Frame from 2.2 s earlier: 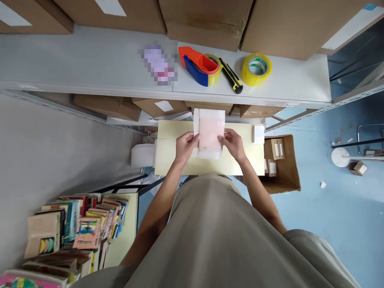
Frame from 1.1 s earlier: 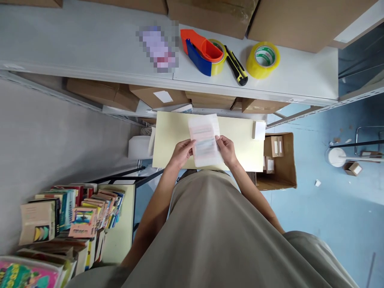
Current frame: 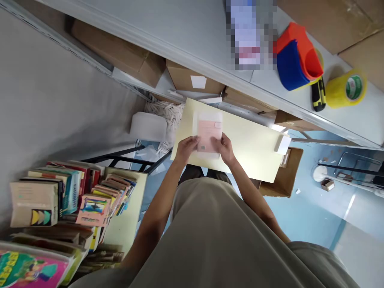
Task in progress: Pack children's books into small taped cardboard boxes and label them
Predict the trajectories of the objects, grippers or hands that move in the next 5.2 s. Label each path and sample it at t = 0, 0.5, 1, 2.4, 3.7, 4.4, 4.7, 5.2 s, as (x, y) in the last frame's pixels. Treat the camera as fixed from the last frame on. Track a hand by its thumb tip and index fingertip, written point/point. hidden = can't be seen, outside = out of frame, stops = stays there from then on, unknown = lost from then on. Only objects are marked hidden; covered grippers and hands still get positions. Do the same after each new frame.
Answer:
pink book in translucent white sleeve: (208, 134) (196, 119) stops
small cardboard box with white labels: hidden hidden hidden outside outside (207, 226) (230, 187) (248, 164)
left hand: (199, 136)/(199, 140) (187, 121)/(189, 121) (180, 136)/(178, 141) outside outside (170, 222)/(163, 217) (195, 185)/(189, 181) (223, 158)/(222, 154)
right hand: (212, 137)/(214, 139) (201, 124)/(201, 123) (201, 135)/(203, 133) outside outside (245, 209)/(248, 190) (254, 186)/(255, 177) (254, 173)/(256, 167)

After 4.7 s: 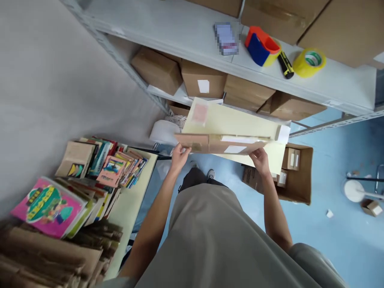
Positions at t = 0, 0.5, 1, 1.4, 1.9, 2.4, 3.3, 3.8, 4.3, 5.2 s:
small cardboard box with white labels: (221, 144) (239, 130) (234, 140) (237, 135) (243, 128) (244, 128) (243, 127) stops
left hand: (193, 147)/(188, 146) (218, 130)/(218, 129) (216, 127)/(215, 134) (215, 125)/(218, 134) (225, 125)/(220, 124) (228, 128)/(221, 126) (223, 139)/(222, 127) (227, 128)/(224, 115) (226, 122)/(222, 121) (247, 69)/(250, 61)
right hand: (247, 151)/(250, 148) (249, 145)/(252, 144) (259, 138)/(256, 134) (259, 125)/(253, 122) (261, 130)/(258, 126) (261, 130)/(257, 127) (256, 148)/(259, 133) (260, 131)/(263, 122) (259, 132)/(255, 132) (262, 71)/(266, 59)

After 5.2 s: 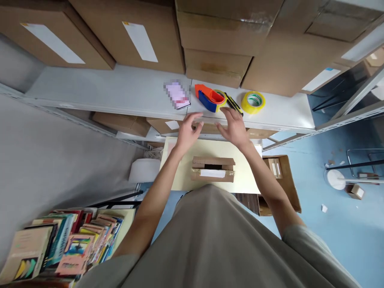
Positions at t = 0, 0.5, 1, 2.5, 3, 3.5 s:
orange and blue tape dispenser: (209, 98) (207, 101) (203, 158) (195, 170) (197, 171) (197, 172)
left hand: (201, 123)/(203, 116) (202, 131)/(201, 125) (201, 173)/(200, 171) (190, 164)/(191, 169) (196, 165)/(196, 168) (191, 172)/(194, 164)
right hand: (216, 122)/(218, 110) (204, 113)/(210, 111) (197, 170)/(206, 165) (190, 173)/(211, 173) (195, 174)/(212, 176) (195, 173)/(213, 178)

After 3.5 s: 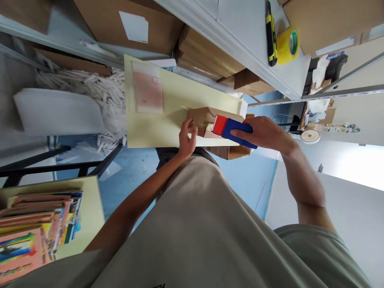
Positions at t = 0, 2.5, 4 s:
small cardboard box with white labels: (208, 123) (219, 130) (194, 125)
left hand: (196, 127)/(193, 117) (213, 136)/(206, 125) (190, 122)/(182, 116)

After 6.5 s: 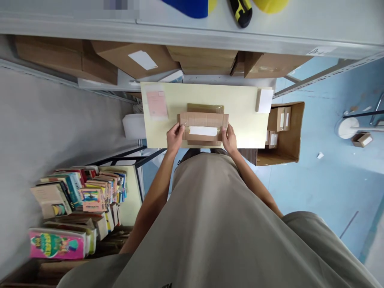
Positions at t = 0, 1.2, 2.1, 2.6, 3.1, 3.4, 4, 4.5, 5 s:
pink book in translucent white sleeve: (157, 104) (157, 104) (157, 104) (155, 96) (152, 96) (149, 96) (194, 103) (206, 111) (199, 120)
small cardboard box with white labels: (203, 127) (206, 111) (209, 109) (214, 115) stops
left hand: (184, 123)/(185, 123) (168, 105)/(181, 108) (174, 103)/(179, 112) (166, 107)/(157, 100) unknown
right hand: (224, 127)/(223, 119) (237, 112)/(231, 112) (233, 108)/(236, 122) (231, 119)/(237, 119) (225, 126)/(230, 126) (191, 115)/(193, 112) (208, 112)/(207, 105) (214, 110)/(207, 105) (207, 116)/(204, 116)

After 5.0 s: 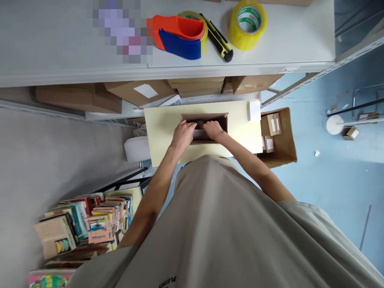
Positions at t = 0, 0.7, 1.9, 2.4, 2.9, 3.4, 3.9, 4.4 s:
orange and blue tape dispenser: (178, 37) (178, 37) (178, 37) (178, 37) (178, 37) (188, 82) (197, 121) (194, 144)
left hand: (191, 130)/(199, 128) (184, 135)/(187, 128) (189, 133)/(190, 126) (183, 127)/(185, 126) (177, 98)/(182, 90) (174, 80)/(174, 71) (193, 135)/(194, 134) (179, 134)/(184, 136)
right hand: (206, 129)/(204, 130) (231, 133)/(227, 126) (224, 129)/(221, 125) (221, 126)/(218, 124) (207, 87)/(203, 78) unknown

